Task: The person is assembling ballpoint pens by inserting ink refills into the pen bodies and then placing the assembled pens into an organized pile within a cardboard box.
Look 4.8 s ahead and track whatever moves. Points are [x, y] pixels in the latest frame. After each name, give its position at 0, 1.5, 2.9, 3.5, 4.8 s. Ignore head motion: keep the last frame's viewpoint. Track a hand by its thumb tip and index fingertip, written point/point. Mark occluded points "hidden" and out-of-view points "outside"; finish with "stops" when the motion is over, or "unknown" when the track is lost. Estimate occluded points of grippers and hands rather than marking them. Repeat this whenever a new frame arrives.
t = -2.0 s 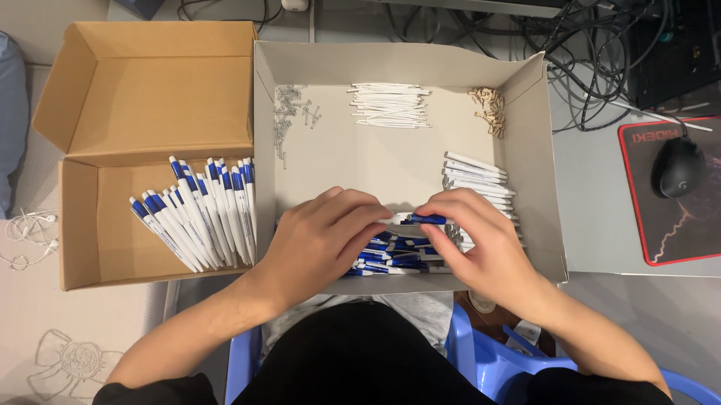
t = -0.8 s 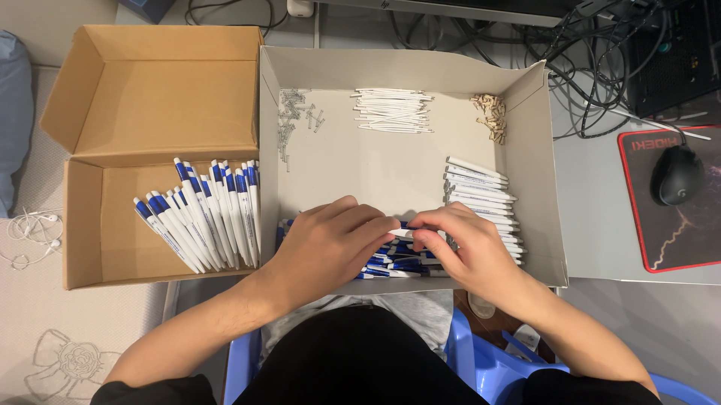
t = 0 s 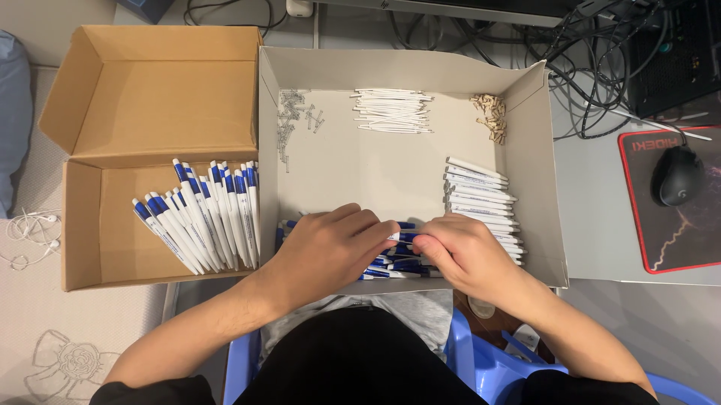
left hand: [387, 239]/[397, 230] [392, 242]/[395, 234] [397, 253]/[403, 234] [397, 253]/[401, 236] [388, 239]/[392, 228]
right hand: [416, 235]/[417, 250] [412, 243]/[409, 234] [418, 239]/[418, 240] [417, 236]/[414, 241] [424, 240]/[423, 235]

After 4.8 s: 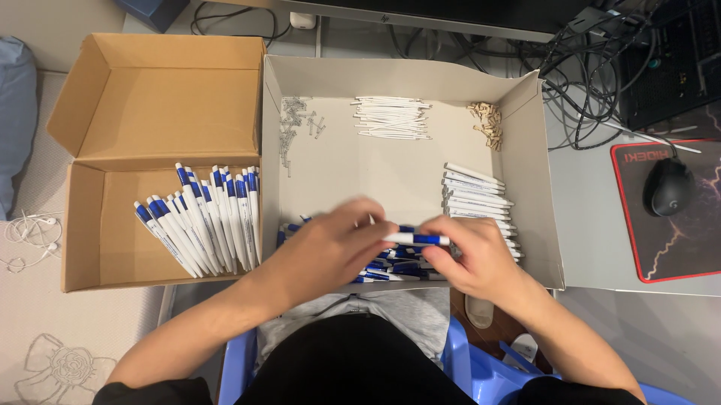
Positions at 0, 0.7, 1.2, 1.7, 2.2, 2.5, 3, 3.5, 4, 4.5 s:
assembled blue and white pen: [394, 237] [211, 182] stops
thin white ink refill: hidden hidden hidden hidden hidden hidden hidden [390, 144] [414, 164] [431, 231]
left hand: [386, 242]/[391, 231] [214, 181]/[200, 167] [221, 187]/[206, 170] [220, 182]/[207, 160] [298, 223]/[306, 221] [306, 222]/[311, 218] [303, 223]/[311, 219] [302, 222]/[312, 221] [303, 209]/[306, 211] [297, 155]/[308, 155]
right hand: [421, 243]/[421, 240] [415, 238]/[420, 249] [413, 240]/[419, 250] [428, 226]/[433, 237] [408, 166]/[401, 147] [402, 163]/[399, 149] [398, 145]/[401, 140] [397, 140]/[399, 140] [420, 168]/[418, 169] [436, 234]/[427, 235]

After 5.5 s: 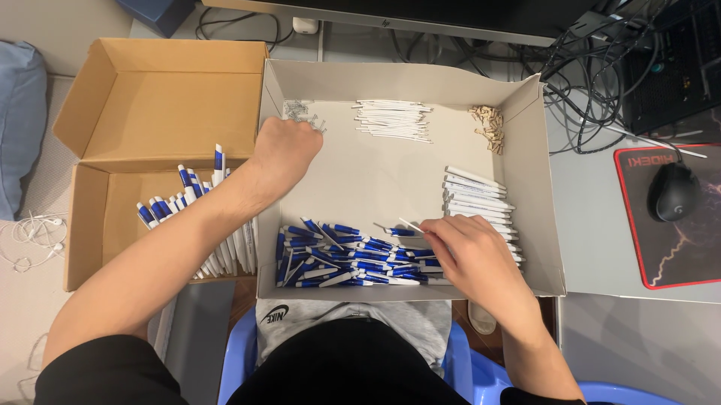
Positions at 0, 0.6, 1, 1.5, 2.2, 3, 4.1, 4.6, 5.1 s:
thin white ink refill: [428, 234] [429, 233] [430, 234] [438, 225] [438, 223] [402, 225] [387, 232] [389, 237] [374, 234]
left hand: [292, 145]/[296, 157] [296, 139]/[305, 150] [290, 164]/[294, 176] [347, 159]/[353, 153] [369, 217]/[373, 213] [375, 223]/[371, 227] [385, 233]/[387, 234] [385, 236]/[386, 245] [385, 238]/[383, 242]
right hand: [433, 234]/[420, 234] [432, 233]/[420, 233] [433, 233]/[420, 233] [436, 227]/[423, 221] [436, 226]/[436, 222] [416, 226]/[406, 225] [400, 235]/[393, 237] [401, 236]/[394, 241] [394, 245]/[391, 235]

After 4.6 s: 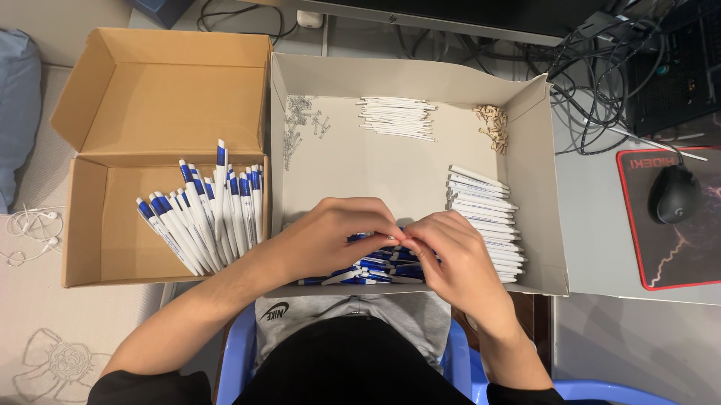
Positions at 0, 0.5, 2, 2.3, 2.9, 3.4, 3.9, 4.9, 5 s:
thin white ink refill: [397, 239] [383, 235] [379, 232] [379, 231] [372, 209] [369, 209] [370, 210] hidden hidden
small metal spring: hidden hidden [399, 229] [402, 227] [400, 208] [397, 210] [395, 211] hidden hidden
white pen barrel: hidden hidden [476, 177] [476, 177] [480, 179] [445, 217] [443, 220] [436, 228] [435, 228]
left hand: [393, 237]/[394, 247] [393, 239]/[391, 243] [391, 238]/[393, 240] [390, 233]/[394, 236] [389, 211]/[394, 216] [379, 209]/[390, 213] [378, 211]/[387, 215] [376, 219]/[417, 199] [378, 214]/[411, 200]
right hand: [408, 237]/[401, 242] [402, 246]/[399, 236] [475, 175]/[475, 175] [476, 175]/[477, 176] [475, 183]/[463, 168] [435, 218]/[421, 210] [431, 221]/[418, 212] [425, 228]/[414, 217] [425, 227]/[416, 218]

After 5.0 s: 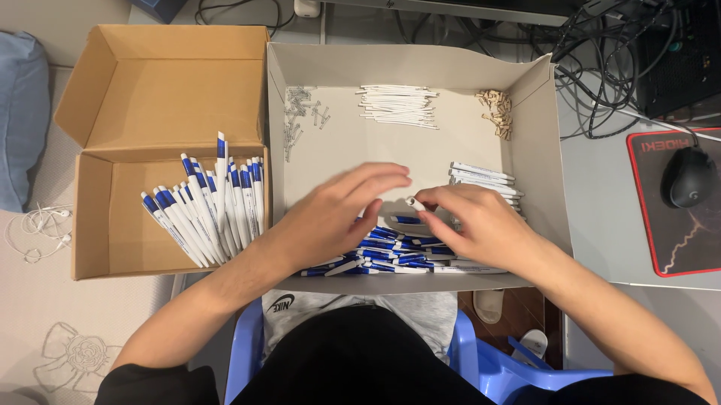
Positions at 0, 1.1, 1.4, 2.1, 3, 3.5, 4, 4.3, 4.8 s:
white pen barrel: [436, 215] [379, 202] [371, 202] [373, 207] [346, 198] [350, 201] [355, 203] [363, 228] [373, 229]
blue pen cap with white clip: [407, 219] [407, 219] [405, 220] [407, 197] [368, 199] [372, 201] [375, 203] hidden hidden
small tan clicker piece: hidden hidden hidden hidden hidden hidden [440, 158] [418, 227] [398, 227]
left hand: [376, 201]/[409, 185] [380, 211]/[386, 204] [376, 211]/[377, 210] [383, 215]/[385, 209] [359, 207]/[369, 196] [362, 208]/[374, 198] [364, 210]/[379, 200] [372, 233]/[384, 221] [375, 235]/[387, 220]
right hand: [426, 214]/[416, 205] [418, 204]/[417, 193] [418, 222]/[416, 211] [422, 203]/[417, 199] [500, 113]/[498, 113] [493, 113]/[495, 112] [442, 158]/[437, 153] [419, 229]/[410, 227] [398, 229]/[392, 226]

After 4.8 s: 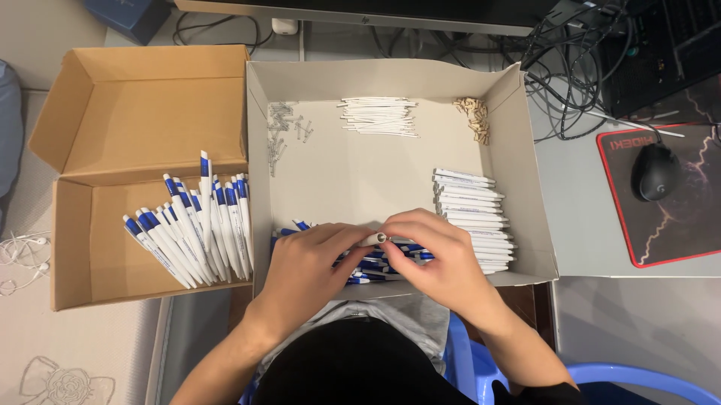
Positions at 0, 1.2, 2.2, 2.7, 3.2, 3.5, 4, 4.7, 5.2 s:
white pen barrel: [360, 241] [357, 237] [358, 221] [359, 222] [359, 224] [361, 226] [361, 233] [364, 244] [360, 242]
blue pen cap with white clip: hidden hidden [412, 223] [407, 222] [408, 221] [404, 225] [398, 231] [396, 246] [398, 237]
left hand: [363, 246]/[374, 231] [359, 242]/[371, 231] [349, 231]/[367, 215] [351, 230]/[368, 216] [352, 231]/[369, 220] [353, 230]/[368, 221] [357, 237]/[369, 226] [378, 249]/[386, 243] [377, 247]/[384, 232]
right hand: [385, 239]/[378, 237] [375, 237]/[370, 230] [418, 229]/[407, 212] [416, 227]/[404, 213] [417, 224]/[403, 210] [412, 229]/[397, 216] [407, 235]/[388, 224] [404, 240]/[394, 231] [401, 240]/[387, 233]

